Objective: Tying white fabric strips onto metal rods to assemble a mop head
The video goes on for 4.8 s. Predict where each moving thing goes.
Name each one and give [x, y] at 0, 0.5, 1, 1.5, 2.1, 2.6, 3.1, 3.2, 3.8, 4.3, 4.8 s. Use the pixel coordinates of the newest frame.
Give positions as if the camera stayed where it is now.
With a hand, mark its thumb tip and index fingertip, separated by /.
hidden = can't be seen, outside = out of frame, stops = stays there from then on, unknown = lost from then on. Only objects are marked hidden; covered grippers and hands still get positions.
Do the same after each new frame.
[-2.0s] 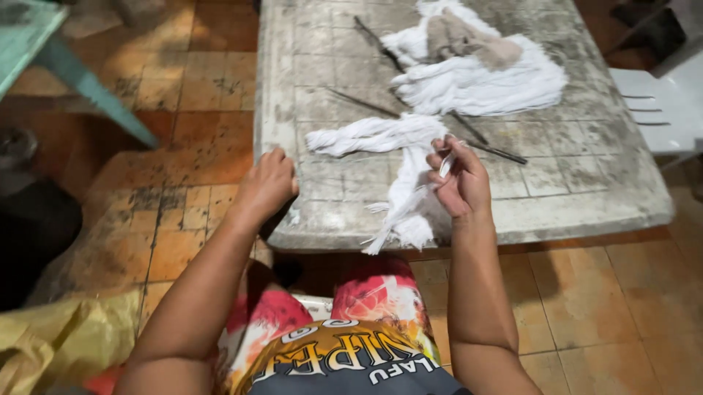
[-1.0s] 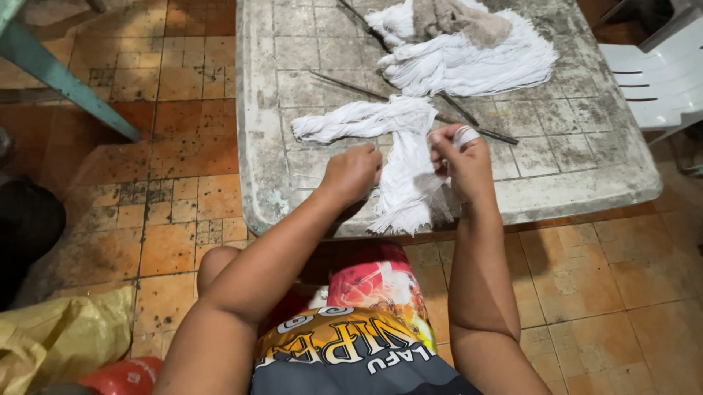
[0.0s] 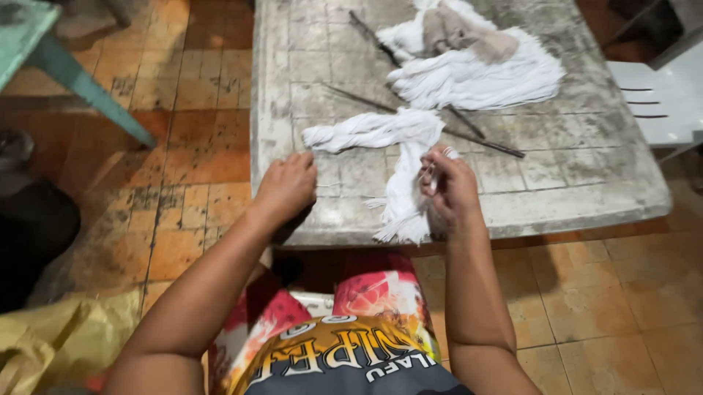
small bunch of white fabric strands: [437, 170] [421, 177] [380, 190] [353, 230] [386, 193] [392, 195] [367, 214] [392, 208] [435, 330] [434, 345] [404, 194]
left hand: [311, 184]/[307, 181] [272, 187]/[268, 182] [347, 195]/[350, 184] [359, 201]/[360, 194] [352, 190]/[349, 187] [353, 185]/[351, 182] [362, 191]/[360, 186] [368, 205]/[366, 199] [214, 300]/[215, 294] [292, 155]/[292, 155] [310, 147]/[304, 147]
right hand: [434, 152]/[430, 154] [395, 171]/[397, 170] [349, 187]/[352, 183] [352, 194]/[338, 194] [361, 183]/[361, 184] [361, 184]/[365, 185] [377, 200]/[387, 149] [398, 203]/[412, 142] [413, 329]/[425, 329] [429, 358]/[432, 353] [371, 211]/[391, 160]

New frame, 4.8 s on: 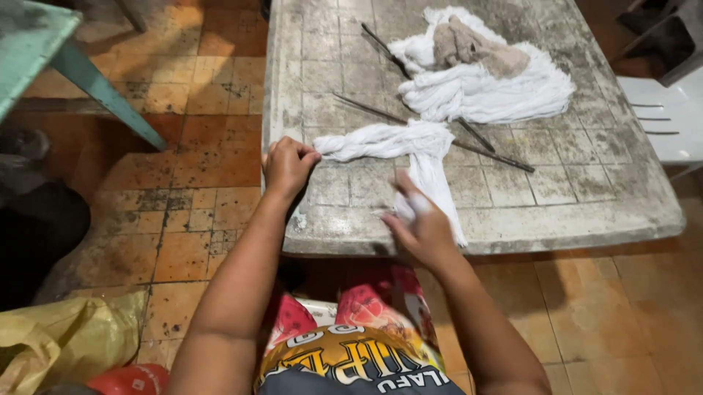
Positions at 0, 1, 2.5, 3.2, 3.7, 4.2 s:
small bunch of white fabric strands: [411, 205] [364, 174] [418, 187] [375, 200] [391, 195] [394, 198]
left hand: [319, 156]/[313, 155] [316, 177]/[316, 173] [301, 174]/[293, 173] [351, 184]/[360, 173] [362, 197]/[362, 190] [359, 187]/[356, 182]
right hand: [378, 221]/[399, 172] [326, 185]/[334, 142] [420, 167]/[421, 168] [353, 201]/[357, 196] [366, 191]/[362, 192] [368, 192]/[370, 191]

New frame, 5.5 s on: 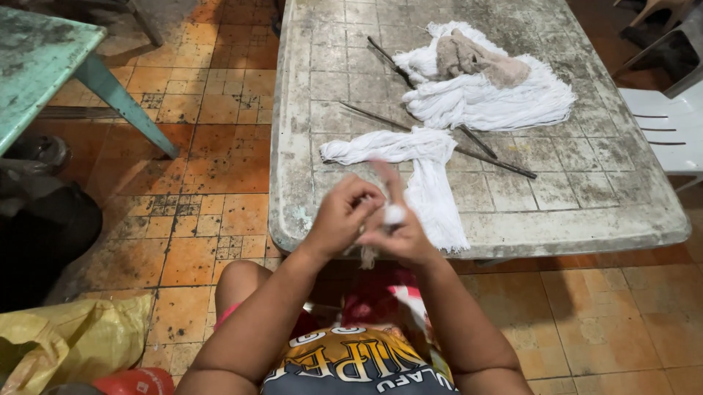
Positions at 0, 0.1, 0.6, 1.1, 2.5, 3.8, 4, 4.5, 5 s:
small bunch of white fabric strands: [390, 217] [417, 207] [391, 157] [373, 171] [380, 185] [413, 191] stops
left hand: [381, 202]/[381, 200] [384, 214]/[381, 210] [326, 158]/[320, 160] [269, 147]/[270, 151] [350, 186]/[353, 180] [303, 189]/[302, 188] [286, 190]/[287, 184] [284, 205]/[285, 202] [314, 221]/[308, 219]
right hand: [359, 236]/[374, 209] [413, 193]/[424, 143] [371, 160]/[375, 131] [345, 188]/[360, 146] [357, 187]/[358, 186] [424, 157]/[420, 161] stops

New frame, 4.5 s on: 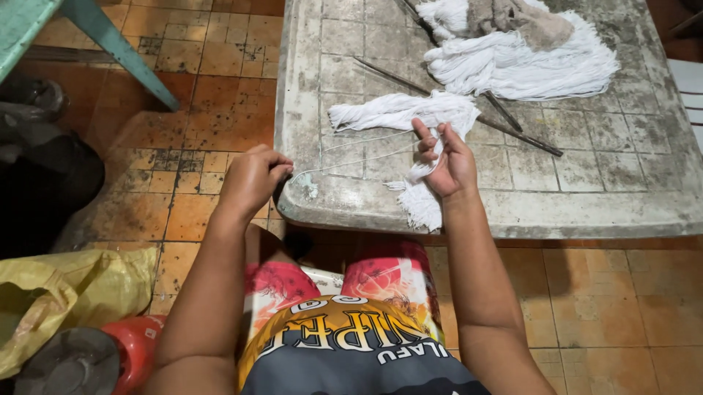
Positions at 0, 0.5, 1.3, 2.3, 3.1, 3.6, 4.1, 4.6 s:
small bunch of white fabric strands: [425, 165] [426, 163] [440, 163] [402, 179] [412, 180] [416, 180] [426, 179] [458, 180]
left hand: [291, 170]/[291, 167] [322, 189]/[315, 186] [322, 153]/[316, 143] [367, 184]/[372, 175] [374, 171]/[371, 167] [378, 179]/[379, 176] [381, 180]/[379, 175] [385, 199]/[385, 192]
right hand: [446, 126]/[440, 128] [446, 126]/[441, 128] [460, 128]/[457, 127] [371, 179]/[374, 175] [382, 177]/[381, 175] [386, 176]/[387, 175] [423, 174]/[414, 186] [494, 139]/[475, 110]

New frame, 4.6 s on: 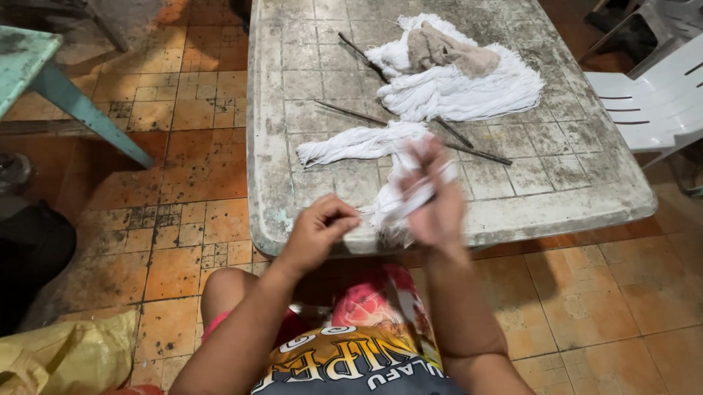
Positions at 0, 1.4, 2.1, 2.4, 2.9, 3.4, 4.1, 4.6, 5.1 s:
small bunch of white fabric strands: [415, 195] [379, 176] [375, 182] [378, 181] [516, 191] [400, 206] [404, 231] stops
left hand: [355, 222]/[355, 216] [284, 167]/[272, 165] [340, 173]/[340, 170] [338, 172]/[339, 172] [124, 146]/[129, 143] [387, 148]/[396, 149] [284, 202]/[283, 201] [272, 207]/[270, 204] [299, 211]/[293, 212]
right hand: [438, 155]/[420, 134] [338, 177]/[333, 166] [349, 179]/[345, 182] [351, 176]/[348, 179] [568, 153]/[562, 148] [381, 216]/[378, 217] [422, 180]/[425, 182] stops

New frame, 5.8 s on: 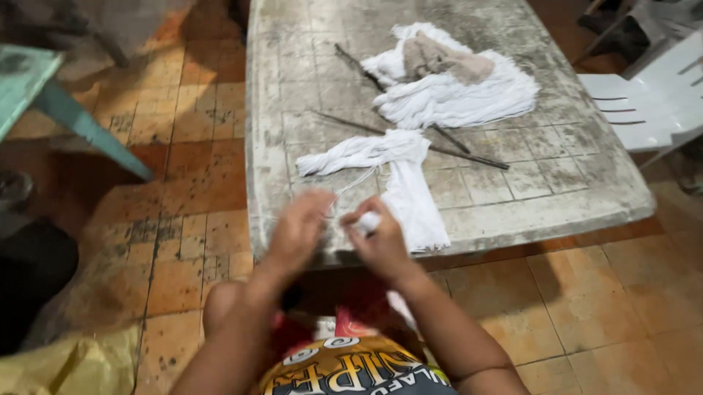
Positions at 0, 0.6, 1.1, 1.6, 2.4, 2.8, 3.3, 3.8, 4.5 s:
small bunch of white fabric strands: [368, 223] [367, 231] [381, 216] [390, 218] [482, 232] [453, 200] [399, 203] stops
left hand: [317, 207]/[330, 199] [353, 228]/[353, 220] [344, 209]/[341, 207] [351, 216]/[349, 213] [352, 181]/[354, 182] [379, 173]/[374, 173] [366, 186]/[364, 183] [375, 194]/[372, 184] [365, 188]/[363, 186]
right hand: [348, 221]/[351, 218] [357, 211]/[354, 226] [357, 212]/[355, 211] [366, 212]/[366, 210] [568, 188]/[590, 164] [436, 187]/[435, 176] [386, 185]/[383, 183] [380, 186]/[381, 186] [375, 192]/[376, 192]

